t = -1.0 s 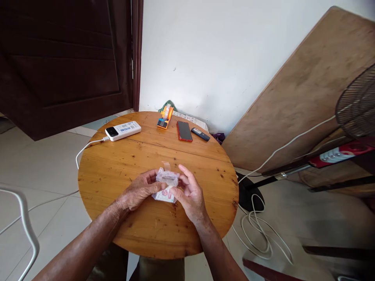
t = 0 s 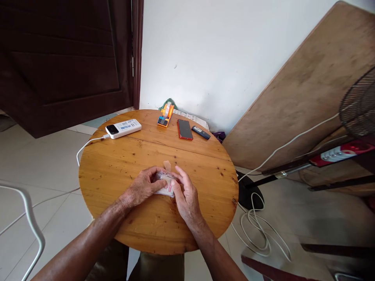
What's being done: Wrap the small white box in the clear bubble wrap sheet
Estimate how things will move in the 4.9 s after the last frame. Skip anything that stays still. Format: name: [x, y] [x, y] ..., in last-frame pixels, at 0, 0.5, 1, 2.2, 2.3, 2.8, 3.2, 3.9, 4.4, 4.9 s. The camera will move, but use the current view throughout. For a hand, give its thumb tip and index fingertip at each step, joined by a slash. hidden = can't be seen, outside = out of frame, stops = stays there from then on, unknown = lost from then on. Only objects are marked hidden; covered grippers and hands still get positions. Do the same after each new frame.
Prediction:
left hand: [168, 182]/[169, 175] [169, 182]/[169, 169] [167, 181]/[167, 166] [166, 178]/[164, 163] [166, 177]/[162, 164] [162, 176]/[162, 162] stops
right hand: [174, 180]/[175, 166] [172, 181]/[173, 167] [175, 182]/[174, 167] [171, 171]/[168, 164] [171, 175]/[167, 170] [171, 176]/[164, 174] [170, 179]/[165, 182] [172, 185]/[167, 182] [167, 185]/[168, 167] [168, 186]/[166, 170]

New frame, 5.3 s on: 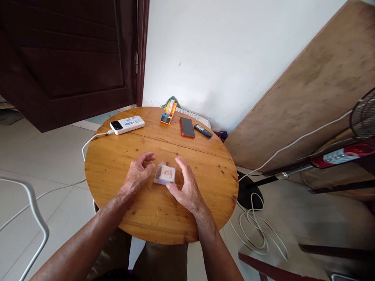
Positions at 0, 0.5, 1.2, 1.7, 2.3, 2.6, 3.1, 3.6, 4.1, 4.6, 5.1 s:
clear bubble wrap sheet: [165, 175] [165, 175] [164, 176] [166, 177] [170, 174] [172, 167] [172, 161] [173, 163] [178, 164] stops
left hand: [156, 165]/[154, 154] [158, 169]/[159, 159] [156, 168]/[159, 162] [155, 170]/[160, 163] [169, 181]/[165, 155] [170, 183]/[167, 153] [173, 181]/[168, 160] [170, 178]/[168, 164] [168, 168]/[170, 163] [176, 159]/[171, 153] [176, 162]/[171, 158]
right hand: [171, 183]/[175, 159] [171, 184]/[172, 160] [172, 179]/[171, 171] [176, 173]/[172, 175] [183, 157]/[180, 160] [184, 139]/[181, 143] [188, 127]/[184, 129] [173, 149]/[177, 151] [185, 153]/[182, 153] [192, 152]/[189, 159] [185, 153]/[184, 150]

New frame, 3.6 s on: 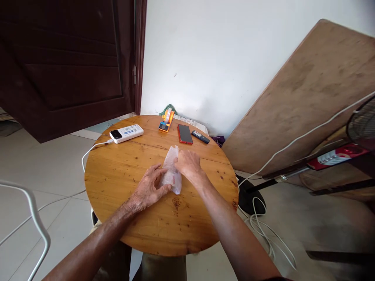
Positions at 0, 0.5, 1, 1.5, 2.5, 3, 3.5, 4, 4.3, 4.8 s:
left hand: [169, 186]/[167, 171] [167, 175]/[168, 171] [174, 166]/[170, 160] [175, 169]/[169, 165] [175, 166]/[171, 159] [173, 163]/[170, 165] [175, 169]/[164, 158] [150, 156]/[150, 150] [161, 155]/[164, 147] [167, 177]/[156, 189]
right hand: [172, 156]/[175, 158] [183, 159]/[181, 160] [190, 158]/[187, 165] [183, 159]/[182, 157] [184, 154]/[181, 156] [183, 154]/[180, 158] [188, 154]/[187, 161] [191, 159]/[189, 159] [190, 162]/[189, 159] [191, 160]/[189, 156]

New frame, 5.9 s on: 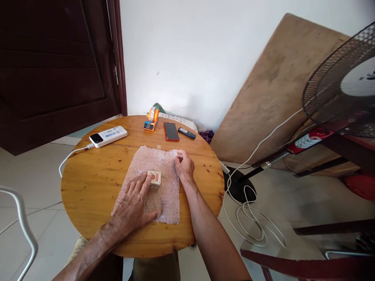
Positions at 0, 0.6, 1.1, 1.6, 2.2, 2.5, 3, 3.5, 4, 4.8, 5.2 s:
small white box: [154, 179] [155, 179] [196, 177] [192, 179] [192, 179] [196, 177] [159, 179] [159, 181] [154, 179] stops
clear bubble wrap sheet: [151, 185] [151, 183] [151, 183] [151, 183] [151, 183] [151, 183] [151, 183] [151, 183] [151, 183] [151, 183] [152, 177]
left hand: [156, 207]/[152, 173] [157, 207]/[149, 172] [158, 207]/[151, 175] [157, 206]/[155, 180] [159, 207]/[157, 187] [157, 207]/[157, 187] [158, 207]/[159, 184] [141, 200]/[143, 180] [142, 200]/[143, 178] [138, 196]/[139, 180] [146, 208]/[142, 185]
right hand: [178, 158]/[176, 152] [159, 183]/[154, 164] [197, 181]/[199, 167] [166, 183]/[157, 173] [181, 180]/[180, 163] [197, 181]/[197, 168] [163, 182]/[160, 169] [161, 188]/[160, 172] [158, 187]/[157, 168] [163, 210]/[163, 191] [166, 197]/[160, 201]

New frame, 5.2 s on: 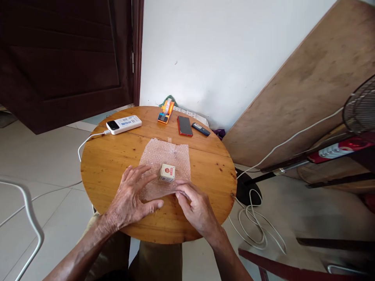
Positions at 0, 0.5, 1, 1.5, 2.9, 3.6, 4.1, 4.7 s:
clear bubble wrap sheet: [165, 170] [166, 164] [167, 163] [168, 167] [165, 168] [166, 167] [164, 167] [172, 165]
left hand: [159, 199]/[157, 176] [158, 173]/[158, 176] [160, 174]/[158, 178] [160, 173]/[158, 178] [162, 174]/[162, 168] [140, 170]/[140, 162] [144, 174]/[140, 168] [163, 175]/[161, 174]
right hand: [180, 191]/[174, 194] [183, 170]/[181, 176] [172, 167]/[167, 166] [175, 179]/[171, 169] [188, 184]/[182, 181] [168, 187]/[161, 180] [167, 187]/[158, 178] [174, 190]/[162, 184]

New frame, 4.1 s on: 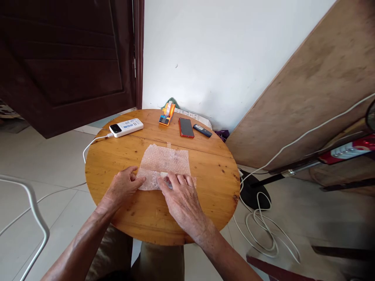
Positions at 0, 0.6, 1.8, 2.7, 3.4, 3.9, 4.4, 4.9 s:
small white box: [166, 179] [166, 180] [173, 184] hidden hidden hidden hidden hidden
clear bubble wrap sheet: [165, 169] [173, 166] [174, 170] [167, 166] [169, 165] [171, 169] stops
left hand: [145, 176]/[141, 169] [163, 176]/[161, 175] [168, 181]/[169, 181] [169, 183]/[172, 181] [169, 180]/[170, 174] [165, 181]/[171, 180] [165, 182]/[173, 175] [165, 183]/[175, 179]
right hand: [168, 189]/[159, 180] [174, 192]/[162, 185] [185, 185]/[186, 187] [173, 176]/[173, 162] [173, 188]/[167, 164] [182, 167]/[170, 163] [173, 167]/[168, 167] [180, 156]/[181, 158]

